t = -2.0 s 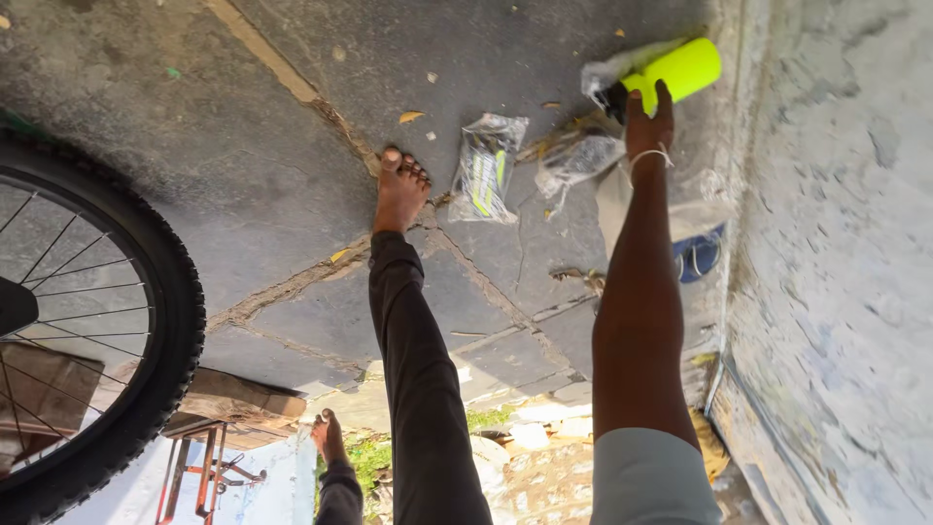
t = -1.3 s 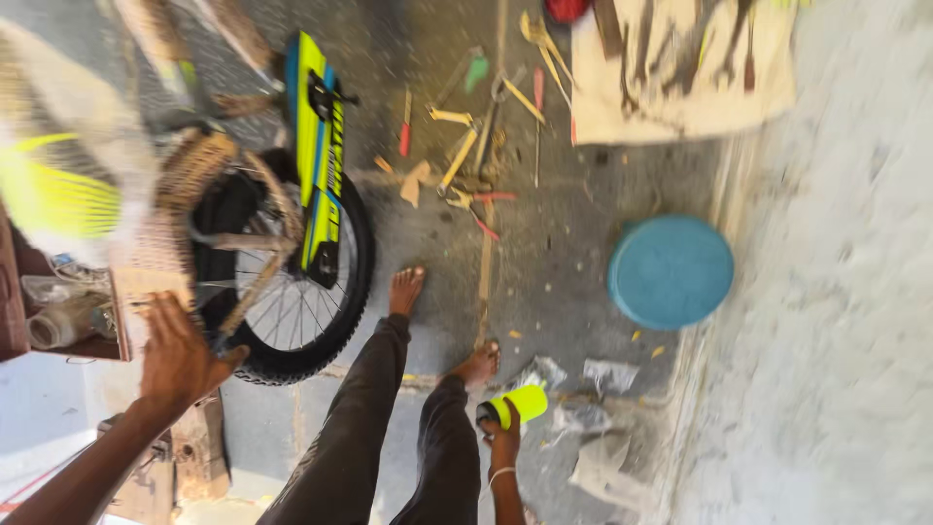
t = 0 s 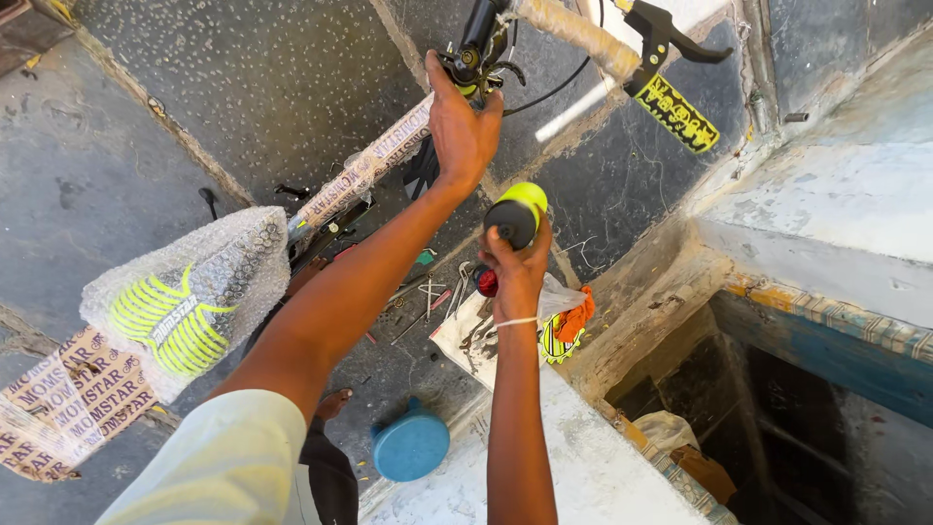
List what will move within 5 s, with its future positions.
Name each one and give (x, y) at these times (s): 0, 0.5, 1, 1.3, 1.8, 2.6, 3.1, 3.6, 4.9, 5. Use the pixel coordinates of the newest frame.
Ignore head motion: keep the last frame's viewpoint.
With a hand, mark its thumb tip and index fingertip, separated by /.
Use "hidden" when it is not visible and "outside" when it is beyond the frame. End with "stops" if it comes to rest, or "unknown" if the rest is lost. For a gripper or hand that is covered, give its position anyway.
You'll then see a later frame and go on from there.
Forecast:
neon yellow water bottle with black cap: (516, 216) (534, 97) (527, 89) (511, 85) (517, 90) stops
partly wrapped black and neon bicycle: (350, 182) (346, 189) (349, 187) (349, 188) (358, 171) (362, 172) (383, 157) (379, 164) stops
left hand: (496, 93)/(428, 51) (472, 91)/(433, 41) (460, 83)/(433, 41) (456, 81)/(438, 38) (316, 224)/(318, 202) (505, 86)/(503, 42) (530, 16)/outside (595, 30)/(587, 11) (545, 47)/(530, 5) (533, 41)/outside
right hand: (493, 229)/(534, 203) (540, 103)/(542, 92) (534, 89)/(518, 91) (515, 114)/(529, 95) (374, 483)/(377, 498) (458, 386)/(468, 373) (656, 107)/(683, 93) (655, 113)/(674, 112) stops

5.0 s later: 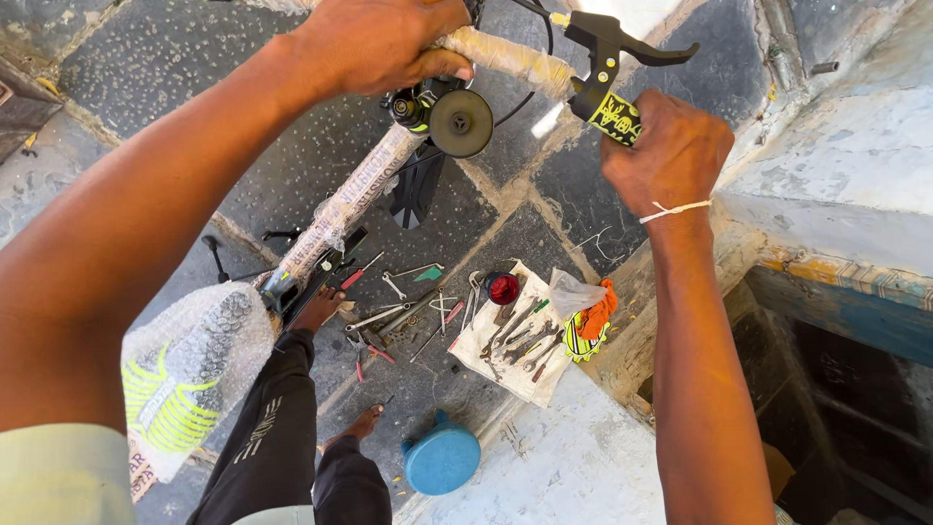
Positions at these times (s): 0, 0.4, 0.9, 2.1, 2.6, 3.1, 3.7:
partly wrapped black and neon bicycle: (347, 204) (326, 228) (352, 210) (344, 214) (348, 210) (353, 250) (345, 213)
left hand: (468, 78)/(451, 34) (545, 111)/(565, 85) (507, 323)/(509, 294) (520, 150)/(410, 137) (528, 100)/(523, 61) (489, 120)/(518, 101) (565, 99)/(565, 115)

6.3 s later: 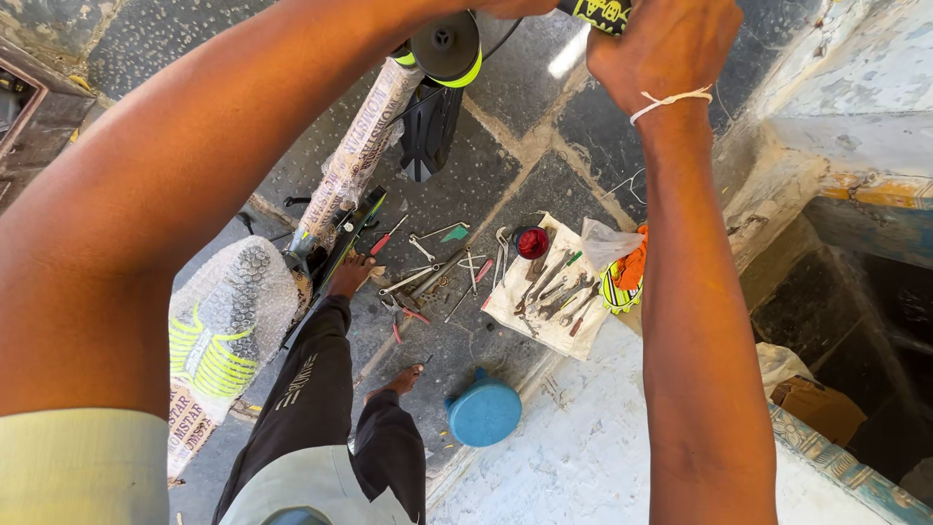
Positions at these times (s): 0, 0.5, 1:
partly wrapped black and neon bicycle: (354, 157) (336, 220) (355, 159)

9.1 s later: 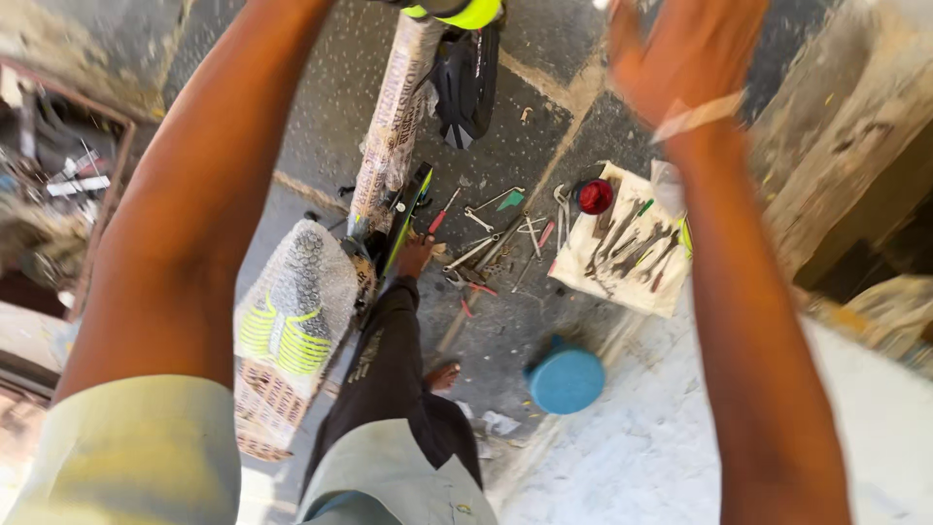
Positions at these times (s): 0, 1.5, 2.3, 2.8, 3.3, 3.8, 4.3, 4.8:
partly wrapped black and neon bicycle: (386, 146) (349, 248) stops
clear plastic parts bag: hidden (455, 411) (566, 494) (560, 491) (619, 494) (623, 417) (589, 361) (557, 269)
bunch of black plastic bicycle parts: hidden hidden outside outside outside outside (654, 420) (598, 287)
left hand: (361, 36)/outside (439, 286)/(422, 265) (553, 447)/(564, 448) (509, 429)/(530, 447) (614, 471)/(618, 446) (632, 450)/(616, 452) (563, 372)/(573, 355) (535, 256)/(527, 255)

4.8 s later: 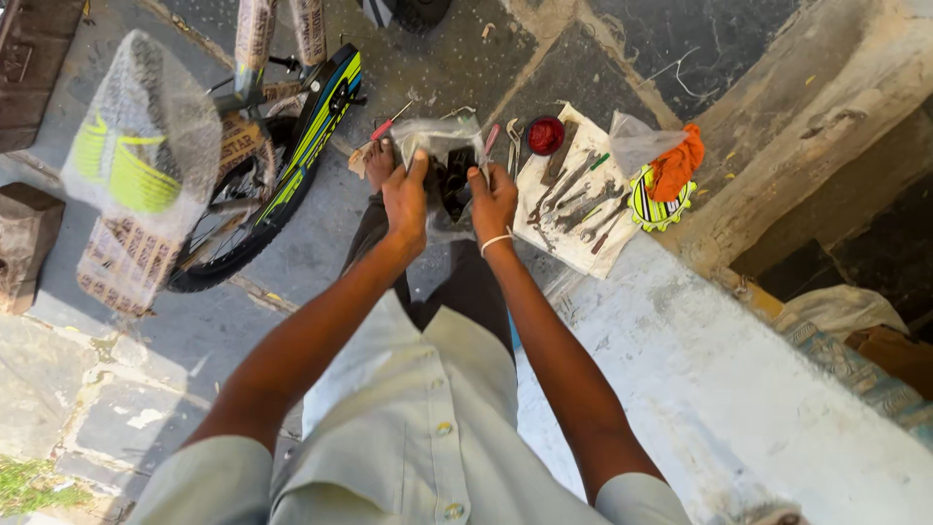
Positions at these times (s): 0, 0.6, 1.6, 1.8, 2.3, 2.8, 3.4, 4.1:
clear plastic parts bag: (440, 172) (472, 103) (468, 66) (472, 78) (471, 86) (469, 90) (509, 66) (574, 36)
bunch of black plastic bicycle parts: (453, 178) (476, 84) (476, 59) (472, 61) (460, 62) (454, 69) stops
left hand: (416, 151)/(415, 154) (451, 82)/(454, 94) (461, 57)/(470, 62) (464, 52)/(472, 61) (463, 77)/(460, 76) (456, 98)/(462, 96) (483, 107)/(489, 119) (482, 64)/(471, 61)
right hand: (472, 167)/(474, 177) (504, 85)/(496, 107) (488, 64)/(487, 61) (481, 69)/(481, 64) (475, 62)/(482, 54) (494, 84)/(497, 83) (526, 61)/(519, 55) (547, 45)/(554, 25)

